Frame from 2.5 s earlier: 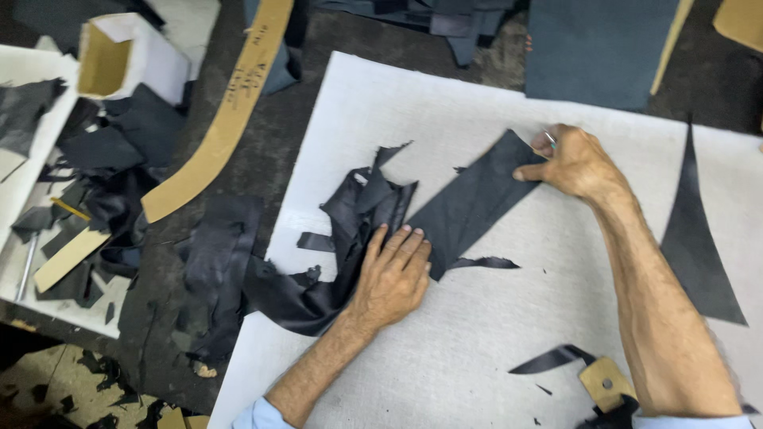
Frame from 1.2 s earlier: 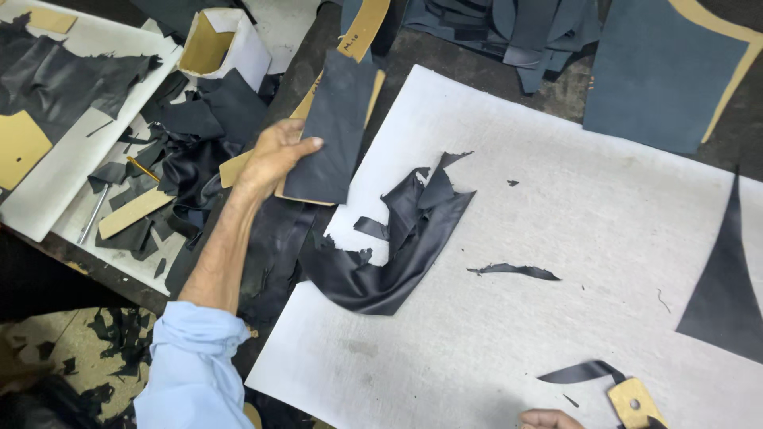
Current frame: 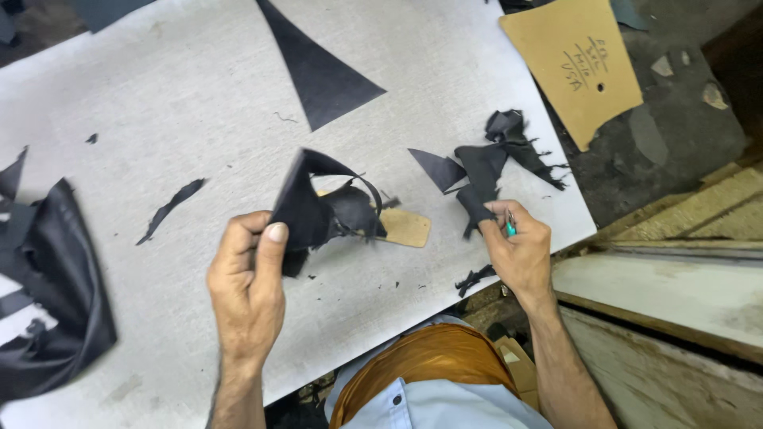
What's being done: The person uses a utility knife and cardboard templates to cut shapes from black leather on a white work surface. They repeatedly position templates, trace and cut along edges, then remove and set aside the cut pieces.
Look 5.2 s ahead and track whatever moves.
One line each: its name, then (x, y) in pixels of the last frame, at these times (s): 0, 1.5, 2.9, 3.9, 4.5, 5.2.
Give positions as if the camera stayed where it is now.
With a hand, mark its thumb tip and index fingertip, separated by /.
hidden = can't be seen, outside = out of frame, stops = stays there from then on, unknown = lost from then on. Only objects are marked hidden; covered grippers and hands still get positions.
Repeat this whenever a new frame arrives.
small narrow cardboard template with a hole: (384, 222) (375, 260) (415, 310) (324, 275) stops
large ragged black leather piece: (54, 292) (54, 292) (54, 292) (260, 319) (301, 210) (300, 225)
thin black leather sliver: (170, 207) (179, 190) hidden hidden hidden hidden
crumpled black leather scraps: (320, 209) (327, 301) hidden hidden hidden hidden
left hand: (281, 235)/(289, 232) (220, 196)/(179, 176) (265, 289)/(251, 280) (119, 352)/(131, 348) (186, 308)/(188, 298) (290, 317)/(253, 279)
right hand: (477, 225)/(477, 215) (401, 257)/(391, 241) (444, 287)/(437, 279) (379, 242)/(356, 235) (410, 210)/(403, 175) (432, 246)/(437, 216)

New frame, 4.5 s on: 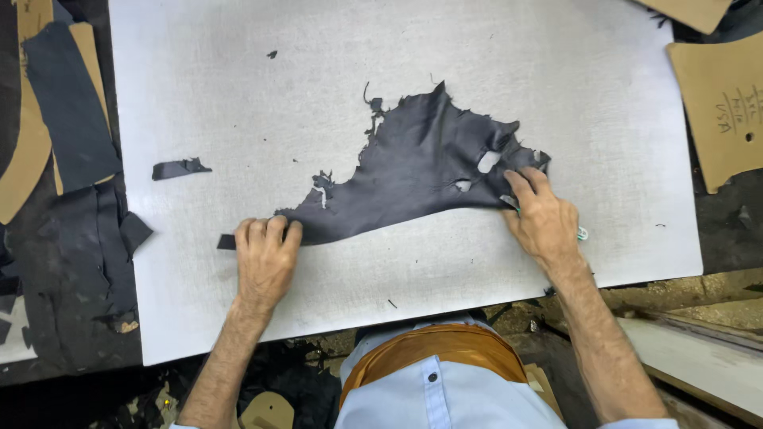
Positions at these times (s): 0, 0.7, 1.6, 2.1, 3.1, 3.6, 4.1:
small narrow cardboard template with a hole: (498, 207) (498, 207) (498, 207) (522, 206) (599, 207) hidden hidden
left hand: (287, 227)/(290, 219) (368, 266)/(346, 222) (392, 242)/(348, 190) (425, 265)/(374, 213) (432, 215)/(391, 165) (323, 243)/(307, 220) (132, 133)/(38, 125)
right hand: (509, 204)/(516, 169) (521, 243)/(537, 216) (515, 255)/(538, 219) (528, 245)/(546, 221) (586, 206)/(602, 197) (421, 293)/(420, 291) (416, 280)/(420, 284)

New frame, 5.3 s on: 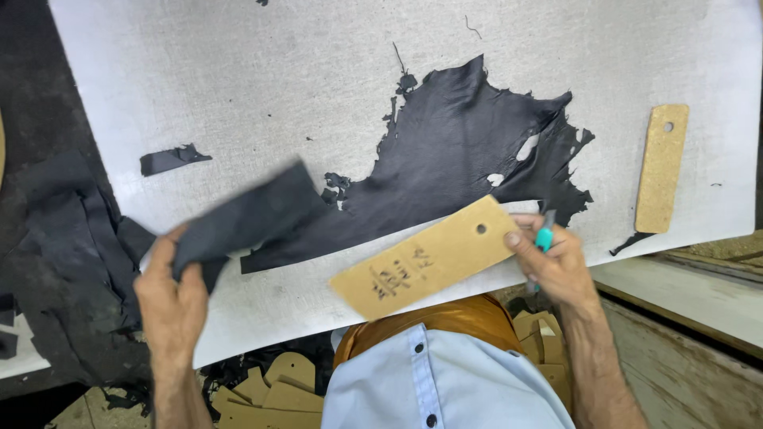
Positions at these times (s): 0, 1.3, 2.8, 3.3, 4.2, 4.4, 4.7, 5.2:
rectangular dark leather panel: (238, 220) (200, 189) stops
wide rectangular cardboard template marked F/2: (427, 259) (432, 164) (430, 158) (429, 156) (429, 158) (429, 154) (435, 163) (441, 159)
left hand: (209, 266)/(208, 231) (389, 242)/(358, 199) (404, 210)/(407, 177) (408, 208)/(419, 173) (421, 209)/(446, 171) (403, 215)/(406, 178) (381, 238)/(362, 199) (380, 236)/(362, 195)
right hand: (510, 236)/(501, 225) (534, 178)/(514, 146) (539, 105)/(556, 121) (514, 98)/(519, 85) (501, 105)/(496, 94) (496, 155)/(498, 126) (509, 156)/(504, 130) (516, 151)/(511, 123)

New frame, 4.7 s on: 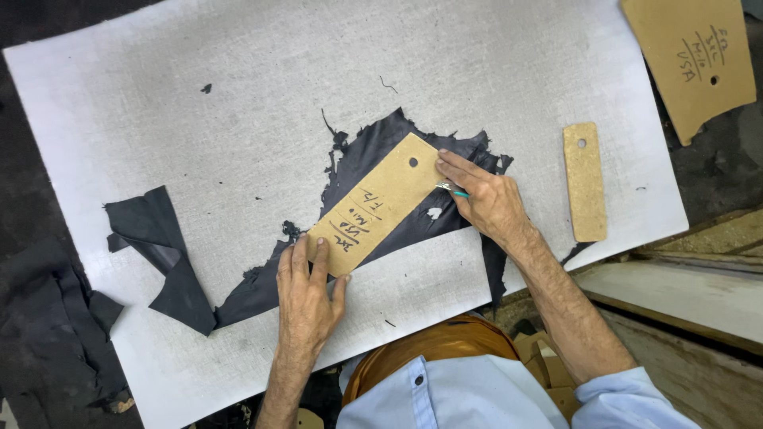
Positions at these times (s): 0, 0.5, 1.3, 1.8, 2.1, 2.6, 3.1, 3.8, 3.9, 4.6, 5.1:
left hand: (346, 279)/(322, 245) (344, 278)/(321, 242) (340, 266)/(335, 247) (369, 232)/(399, 185) (361, 259)/(394, 176) (353, 256)/(391, 191) (390, 216)/(417, 161) (441, 264)/(402, 217) (459, 274)/(408, 226) (460, 292)/(405, 228) (427, 274)/(390, 220)
right hand: (452, 188)/(442, 165) (457, 182)/(445, 158) (476, 226)/(475, 208) (389, 278)/(368, 269) (384, 280)/(367, 272) (515, 145)/(504, 136) (439, 145)/(432, 129) (404, 204)/(389, 194) (361, 220)/(342, 212) (424, 147)/(404, 144) (511, 204)/(517, 196)

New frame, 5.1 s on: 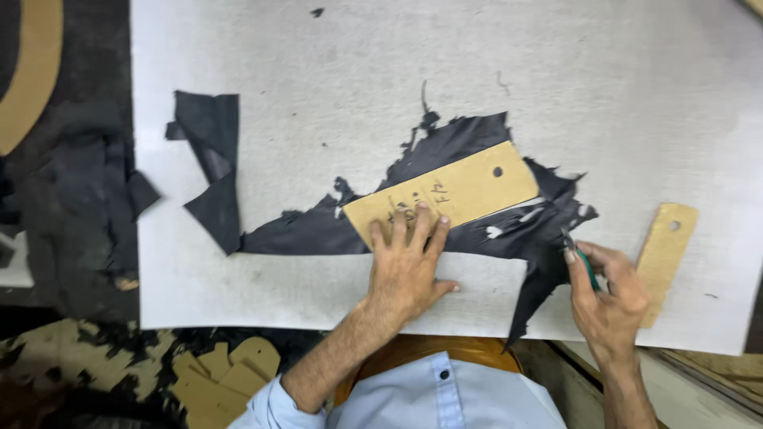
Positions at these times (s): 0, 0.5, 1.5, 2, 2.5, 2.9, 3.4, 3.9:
wide rectangular cardboard template marked F/2: (441, 195) (441, 195) (441, 195) (441, 195) (441, 195) (441, 195) (441, 195) (427, 98)
left hand: (452, 284)/(438, 218) (419, 202)/(471, 180) (410, 244)/(433, 186) (397, 225)/(396, 175) (398, 225)/(400, 178) (388, 219)/(389, 176) (389, 217)/(391, 177) (382, 142)/(375, 93)
right hand: (569, 255)/(577, 250) (370, 245)/(369, 233) (510, 323)/(518, 306) outside (472, 281)/(505, 268) (470, 282)/(503, 269) (468, 283)/(501, 269) (481, 286)/(514, 270)

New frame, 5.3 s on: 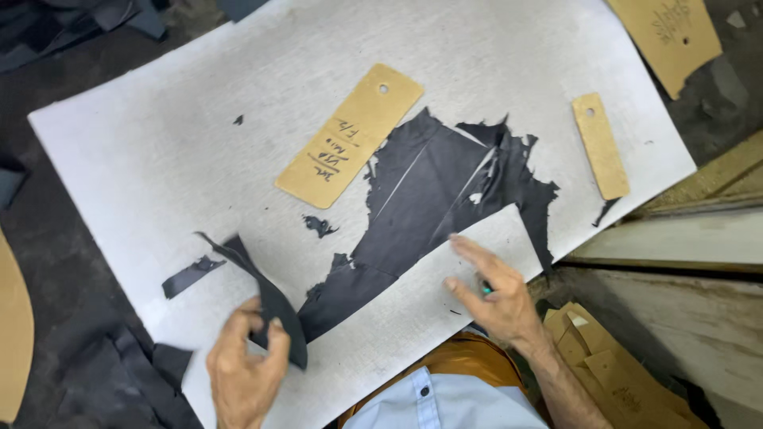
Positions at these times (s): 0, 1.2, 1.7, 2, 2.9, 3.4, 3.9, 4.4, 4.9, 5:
rectangular dark leather panel: (269, 304) (425, 213) (426, 208) (430, 226) outside outside hidden hidden hidden hidden
rectangular black leather cutout: (423, 200) hidden hidden (437, 235) outside outside hidden hidden hidden hidden
tapered black leather offcut: hidden hidden hidden (307, 298) (307, 298) (307, 298) (307, 298) (345, 292) (339, 290) (347, 287)
left hand: (280, 322)/(267, 325) (387, 253)/(368, 235) (397, 242)/(373, 217) (405, 239)/(383, 203) outside outside (307, 334)/(287, 316) (312, 330)/(300, 325) (300, 321)/(276, 307) (315, 316)/(302, 308)
right hand: (450, 282)/(456, 240) (452, 163)/(459, 138) (448, 162)/(459, 144) (464, 205)/(449, 183) (407, 191)/(415, 189) (399, 187)/(407, 181) (492, 251)/(497, 231) (525, 238)/(545, 220) (533, 228)/(545, 225) (527, 231)/(535, 231)

